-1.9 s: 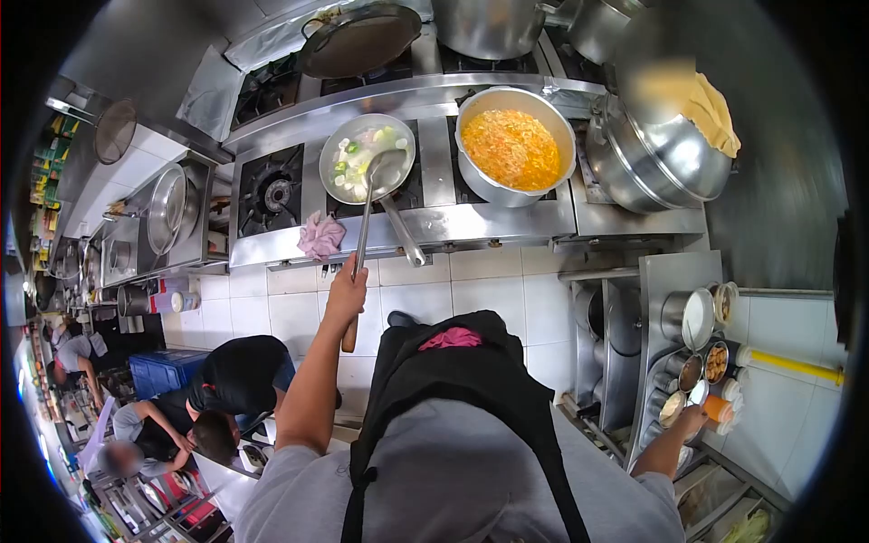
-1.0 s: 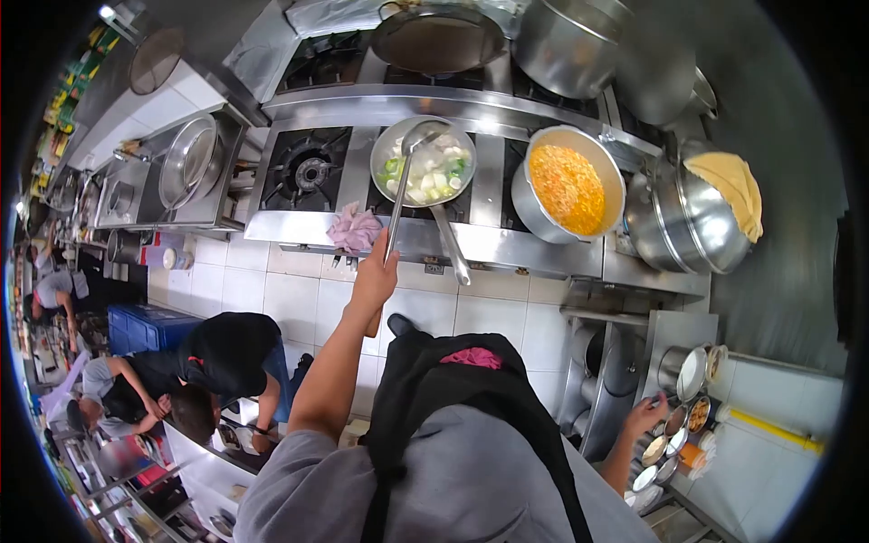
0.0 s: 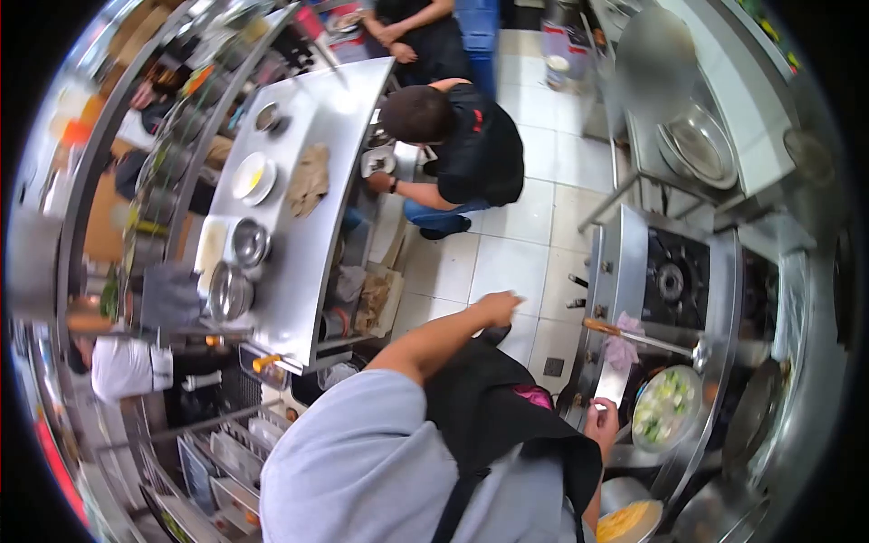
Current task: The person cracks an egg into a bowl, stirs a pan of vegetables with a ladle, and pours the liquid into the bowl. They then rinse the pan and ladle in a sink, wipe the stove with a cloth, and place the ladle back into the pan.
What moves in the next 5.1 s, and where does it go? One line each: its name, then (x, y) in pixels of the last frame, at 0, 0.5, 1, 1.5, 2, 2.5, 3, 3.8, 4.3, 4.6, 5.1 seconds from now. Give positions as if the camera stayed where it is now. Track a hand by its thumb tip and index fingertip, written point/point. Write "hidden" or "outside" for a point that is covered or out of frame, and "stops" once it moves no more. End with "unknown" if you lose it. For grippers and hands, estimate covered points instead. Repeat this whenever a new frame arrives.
left hand: (513, 314)/(523, 303) (420, 386)/(423, 402) (406, 307)/(409, 310) (370, 317)/(374, 320) (385, 335)/(387, 336) (424, 337)/(425, 333) (418, 325)/(418, 322) (371, 299)/(363, 286) (347, 312)/(343, 299) (329, 418)/(330, 412) (298, 495)/(296, 490)
right hand: (594, 409)/(597, 402) (537, 336)/(534, 325) (503, 349)/(506, 345) (499, 362)/(505, 365) (505, 343)/(512, 344) (529, 343)/(536, 345) (517, 367)/(521, 371) (511, 347)/(514, 352) (511, 341)/(510, 343) (500, 309)/(500, 310) (411, 291)/(415, 292)

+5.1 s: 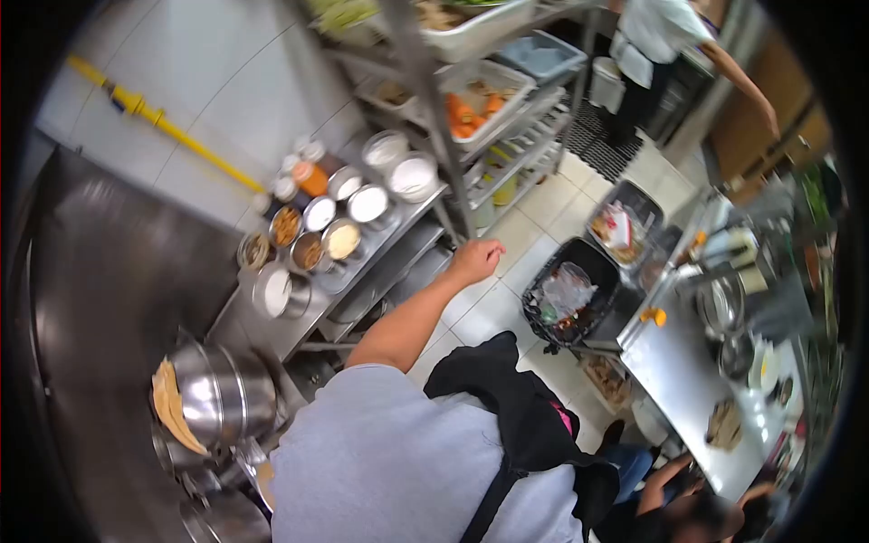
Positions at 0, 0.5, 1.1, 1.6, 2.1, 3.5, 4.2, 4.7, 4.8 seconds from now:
square white bowl: hidden hidden (658, 485) (658, 485) (658, 485) (661, 476) (688, 469) (702, 405) (704, 406)
left hand: (498, 252)/(504, 251) (295, 219)/(296, 213) (615, 234)/(623, 236) (764, 479)/(763, 487) unknown
right hand: (602, 453)/(599, 451) (591, 371)/(586, 371) (564, 447)/(560, 446) (512, 501)/(510, 498) (552, 531)/(551, 528) (665, 486)/(663, 495) (695, 484)/(696, 480) (703, 427)/(699, 425) (709, 432)/(710, 435)

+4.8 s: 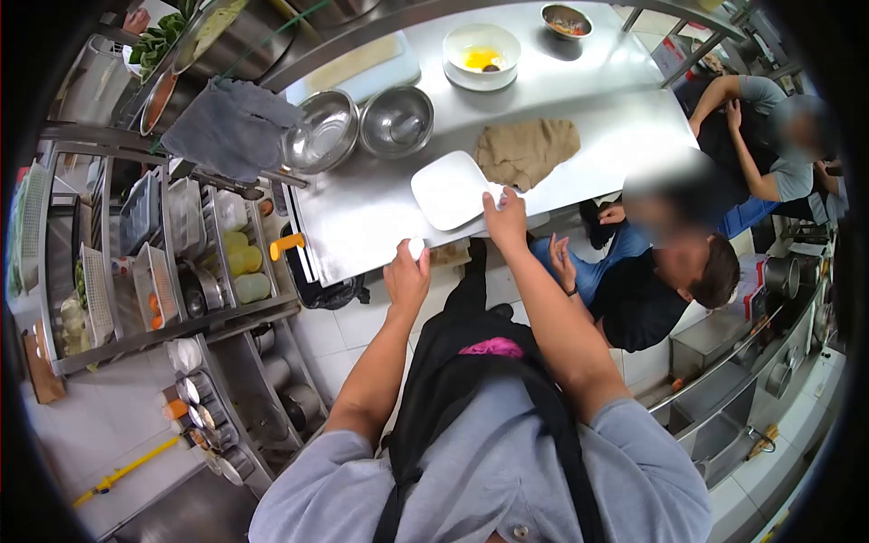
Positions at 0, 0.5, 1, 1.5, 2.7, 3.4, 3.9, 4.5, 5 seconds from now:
steel ladle with wooden handle: (512, 510) (512, 510) (512, 510) (512, 510) (512, 510) (518, 529) outside stops
white egg: (415, 248) (450, 189) (451, 183) (452, 192) hidden hidden hidden hidden hidden
left hand: (428, 252)/(409, 241) (448, 204)/(452, 178) (444, 196)/(446, 180) (452, 209)/(447, 173) (415, 366)/(420, 358) (503, 512)/(511, 513) (458, 534)/(472, 539) (463, 541)/(471, 538) outside/(470, 542)
right hand: (492, 196)/(507, 190) (449, 206)/(461, 193) (447, 205)/(463, 186) (440, 206)/(449, 181) (375, 446)/(374, 442) (348, 466)/(347, 460) (363, 464)/(364, 457) (342, 448)/(343, 443) (352, 463)/(354, 458)

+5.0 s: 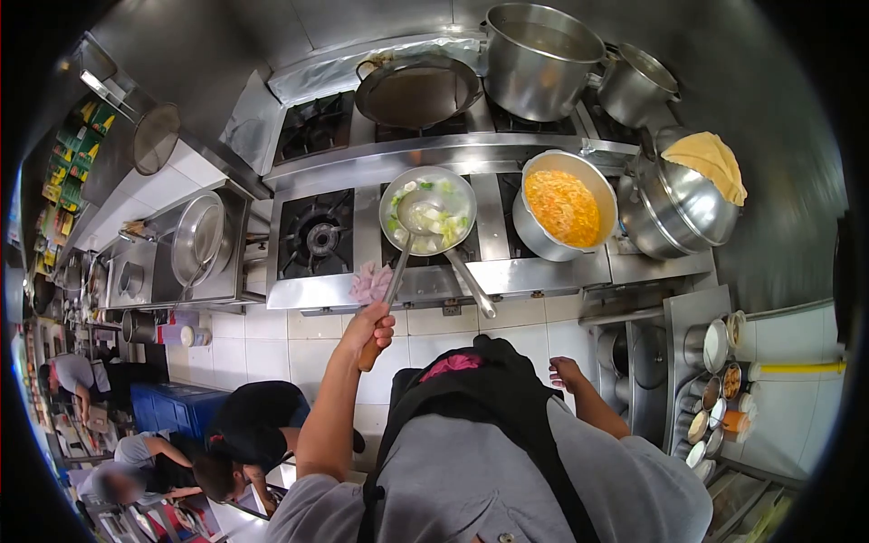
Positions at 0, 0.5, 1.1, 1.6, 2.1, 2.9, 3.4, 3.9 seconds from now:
steel ladle with wooden handle: (401, 265) (404, 262) (404, 265) (412, 273) (420, 307) outside outside outside
left hand: (388, 306)/(390, 304) (400, 300)/(399, 293) (393, 301)/(393, 305) (410, 307)/(410, 308) (419, 357)/(423, 346) outside outside outside
right hand: (553, 362)/(550, 363) (553, 373)/(551, 373) (555, 373)/(553, 373) (559, 357)/(558, 359) (561, 329)/(561, 330) (500, 384)/(501, 381) (477, 397)/(478, 394) (471, 386)/(472, 385)

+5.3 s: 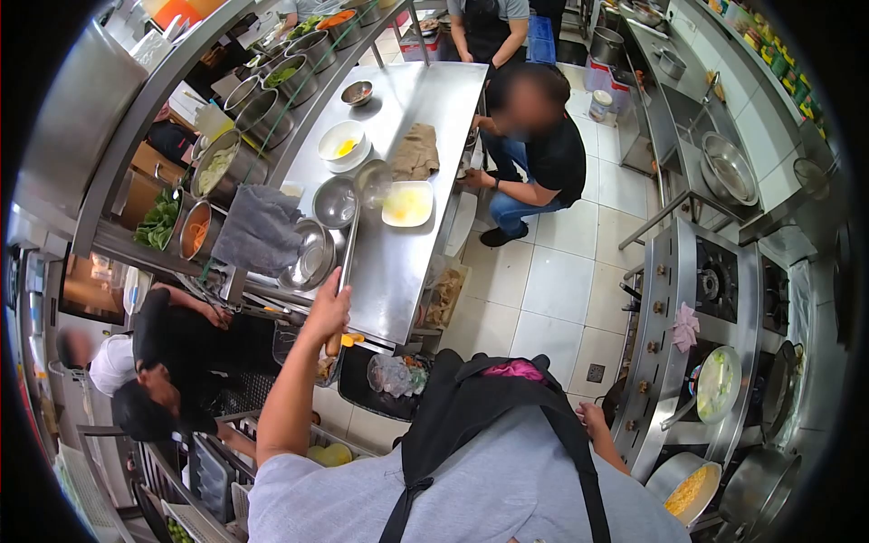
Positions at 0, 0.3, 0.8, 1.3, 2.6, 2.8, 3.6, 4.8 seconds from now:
steel ladle with wooden handle: (349, 251) (358, 245) (463, 252) (724, 362) (713, 371) (730, 358) (733, 355) (721, 383)
left hand: (352, 291)/(342, 272) (363, 315)/(348, 286) (430, 321)/(445, 308) (685, 372)/(703, 356) (695, 362)/(696, 358) (705, 347)/(717, 343) (706, 342)/(722, 338) (697, 373)/(710, 371)
right hand: (583, 403)/(581, 404) (585, 409)/(583, 410) (585, 433)/(581, 434) (596, 453)/(592, 453) (583, 464)/(578, 462) (570, 468)/(565, 465) (573, 466)/(568, 463) (583, 471)/(578, 469)

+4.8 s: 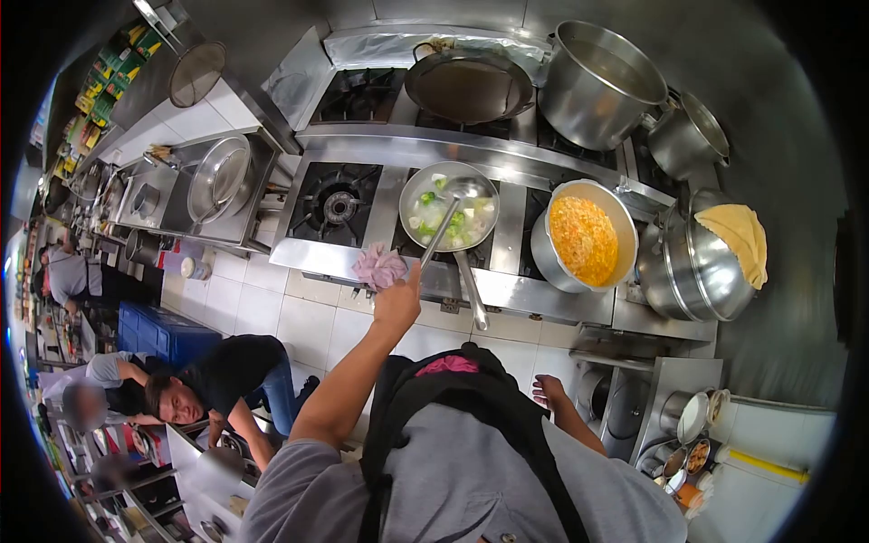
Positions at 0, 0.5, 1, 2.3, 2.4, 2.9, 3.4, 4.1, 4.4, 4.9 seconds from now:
steel ladle with wooden handle: (434, 242) (407, 257) (376, 310) (321, 365) (322, 361) (331, 353) (333, 347) (336, 346) (334, 347) (367, 350)
left hand: (417, 292)/(416, 266) (378, 323)/(379, 296) (385, 354)/(389, 366) (331, 425)/(330, 434) (330, 421)/(328, 430) (334, 413)/(333, 421) (334, 409)/(333, 418) (337, 410)/(333, 420) (338, 407)/(334, 420) (390, 408)/(390, 419)
right hand: (538, 377)/(536, 378) (542, 374)/(540, 376) (511, 362)/(509, 357) (409, 295)/(412, 295) (409, 296)/(413, 295) (409, 298)/(413, 294) (409, 297)/(412, 295) (413, 295)/(411, 298) (446, 312)/(429, 317) (474, 294)/(481, 303)

